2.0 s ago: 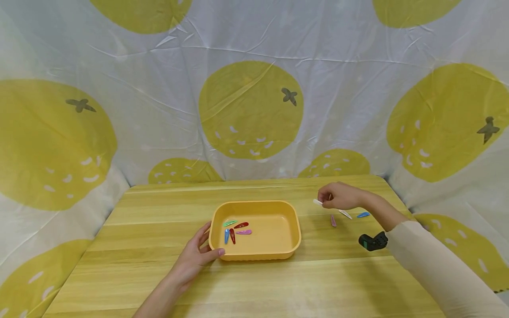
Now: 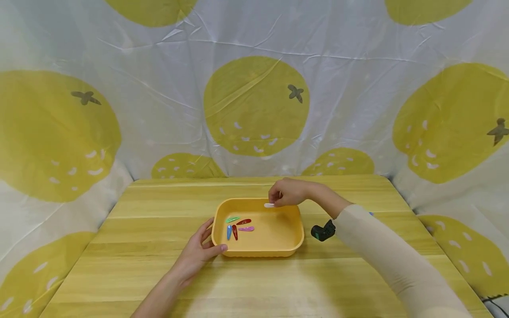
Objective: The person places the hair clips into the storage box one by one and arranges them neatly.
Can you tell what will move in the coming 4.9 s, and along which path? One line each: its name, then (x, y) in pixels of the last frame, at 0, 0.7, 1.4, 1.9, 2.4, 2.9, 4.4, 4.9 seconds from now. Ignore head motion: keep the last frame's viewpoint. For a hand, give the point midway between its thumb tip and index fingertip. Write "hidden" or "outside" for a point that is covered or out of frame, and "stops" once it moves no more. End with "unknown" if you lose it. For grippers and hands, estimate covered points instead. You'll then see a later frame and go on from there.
white hair clip: (270, 205) (246, 217) (240, 233) (245, 236) stops
right hand: (270, 207) (245, 218) (240, 233) (244, 236) (244, 236) (242, 237) (253, 218) (266, 211)

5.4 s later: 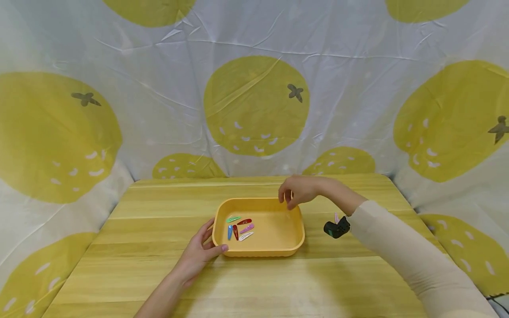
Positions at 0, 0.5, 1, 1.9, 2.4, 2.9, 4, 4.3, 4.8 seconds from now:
pink hair clip: (336, 218) (336, 218) (336, 218) (336, 218) (336, 218) (337, 219) (337, 215) (337, 211) (331, 205)
right hand: (280, 207) (294, 202) (309, 198) (325, 203) (329, 214) (329, 218) (332, 214) (331, 211) (325, 204)

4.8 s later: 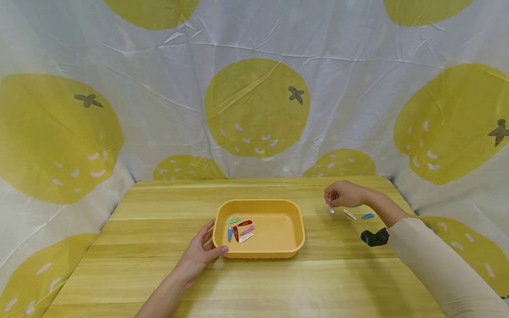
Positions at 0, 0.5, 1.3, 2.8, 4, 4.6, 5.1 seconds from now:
pink hair clip: (331, 207) (320, 204) (305, 203) (265, 215) (255, 222) (260, 226) (260, 226)
right hand: (325, 206) (314, 203) (298, 201) (258, 215) (250, 226) (249, 226) (254, 220)

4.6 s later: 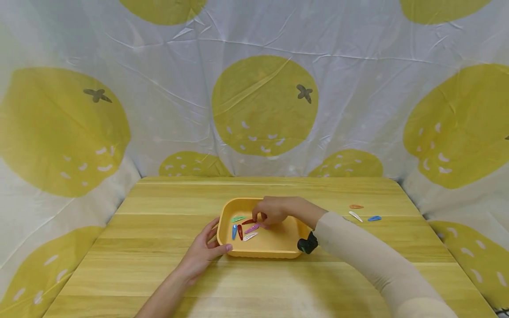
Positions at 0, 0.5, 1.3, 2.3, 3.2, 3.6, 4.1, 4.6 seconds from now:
right hand: (254, 225) (258, 219) (275, 211) (307, 202) (336, 205) (348, 207) (364, 215) (367, 220)

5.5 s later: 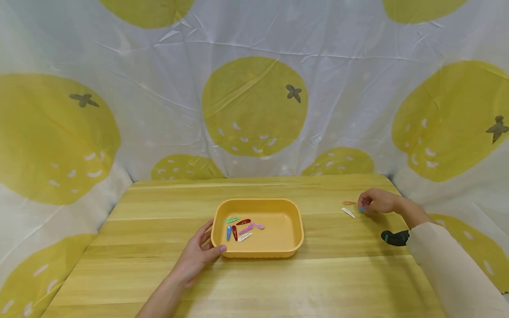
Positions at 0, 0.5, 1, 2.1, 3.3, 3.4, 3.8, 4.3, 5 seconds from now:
blue hair clip: (362, 208) (349, 200) (338, 200) (312, 198) (271, 205) (267, 207) (257, 221) (256, 232) (264, 232)
right hand: (359, 211) (344, 203) (333, 202) (307, 202) (265, 207) (262, 209) (253, 222) (251, 234) (251, 229)

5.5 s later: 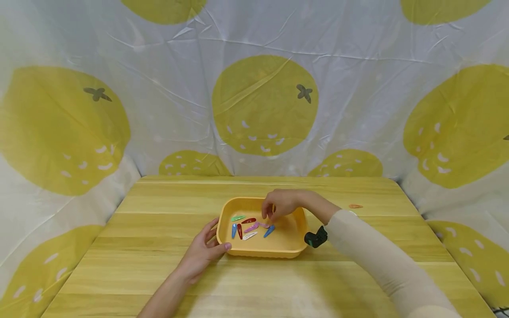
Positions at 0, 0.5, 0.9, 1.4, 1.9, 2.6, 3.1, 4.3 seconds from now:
right hand: (263, 221) (273, 213) (285, 208) (305, 198) (321, 198) (345, 208) (350, 218) (347, 216)

